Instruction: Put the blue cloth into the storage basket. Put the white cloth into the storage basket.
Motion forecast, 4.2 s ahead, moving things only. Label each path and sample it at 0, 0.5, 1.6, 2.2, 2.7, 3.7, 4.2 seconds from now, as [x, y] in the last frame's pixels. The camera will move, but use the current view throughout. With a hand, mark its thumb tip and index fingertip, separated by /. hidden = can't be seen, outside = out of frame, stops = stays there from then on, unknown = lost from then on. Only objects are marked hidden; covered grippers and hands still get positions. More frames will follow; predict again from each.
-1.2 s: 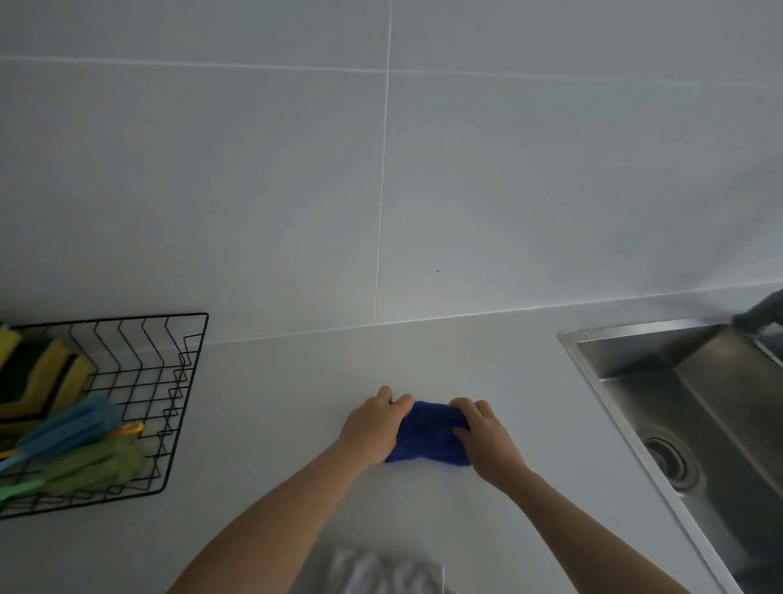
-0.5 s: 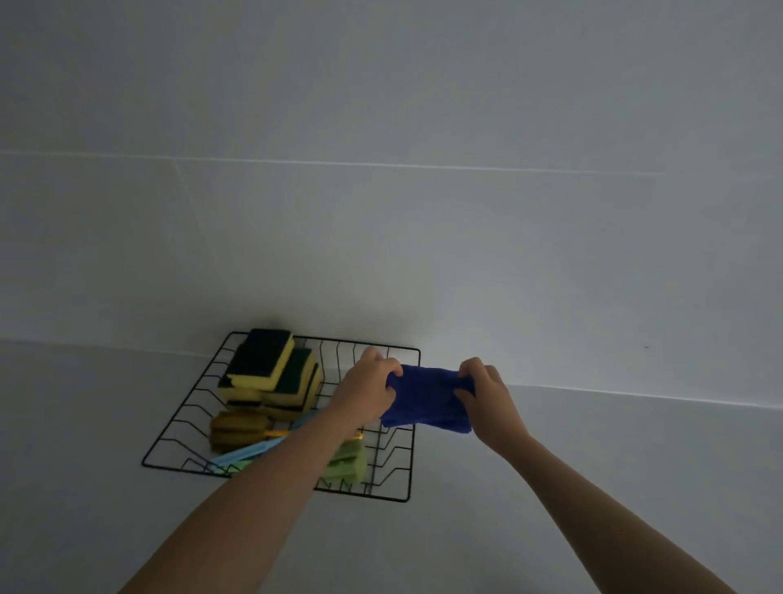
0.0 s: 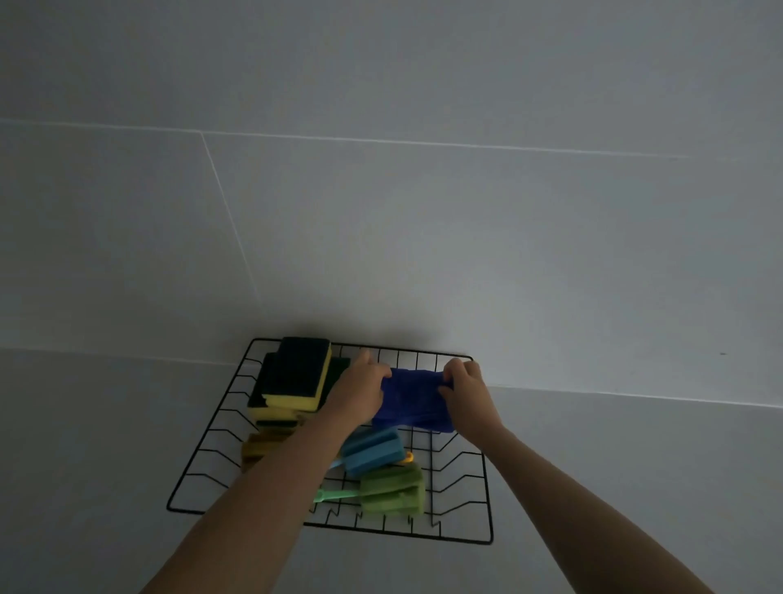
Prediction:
blue cloth: [414, 399] [408, 408] [374, 388] stops
white cloth: outside outside outside outside outside outside [476, 425]
left hand: [377, 379]/[389, 362] [376, 385]/[379, 381] [502, 424]/[487, 356] outside/[664, 556] outside outside/[679, 575] [450, 413]/[468, 389]
right hand: [448, 385]/[445, 382] [427, 408]/[422, 380] [572, 461]/[598, 376] outside outside outside [532, 432]/[519, 409]

